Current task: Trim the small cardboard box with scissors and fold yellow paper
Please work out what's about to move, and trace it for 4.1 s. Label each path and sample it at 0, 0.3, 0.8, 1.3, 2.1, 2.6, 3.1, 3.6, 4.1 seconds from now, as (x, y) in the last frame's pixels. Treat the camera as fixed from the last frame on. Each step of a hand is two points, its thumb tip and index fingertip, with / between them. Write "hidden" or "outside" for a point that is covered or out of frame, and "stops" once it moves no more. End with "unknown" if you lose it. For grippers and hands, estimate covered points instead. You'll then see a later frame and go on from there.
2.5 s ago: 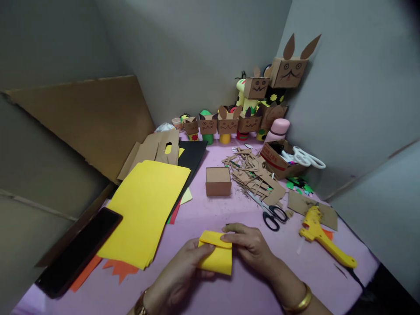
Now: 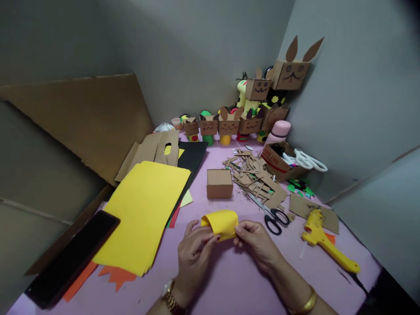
folded yellow paper tube: (220, 224) (222, 228) (215, 232) (210, 246) (218, 224) (212, 232) (208, 235) (215, 232) (221, 223)
left hand: (215, 236)/(218, 240) (209, 225)/(200, 209) (205, 223)/(208, 213) (210, 236)/(213, 223) (203, 222)/(202, 210) (197, 216)/(202, 207) (193, 214)/(198, 204) (213, 226)/(207, 211) (218, 238)/(218, 236)
right hand: (235, 227)/(234, 236) (236, 228)/(235, 236) (231, 238)/(226, 242) (227, 248)/(223, 253) (233, 240)/(226, 239) (233, 248)/(222, 245) (231, 251)/(218, 248) (233, 240)/(227, 242) (235, 230)/(233, 237)

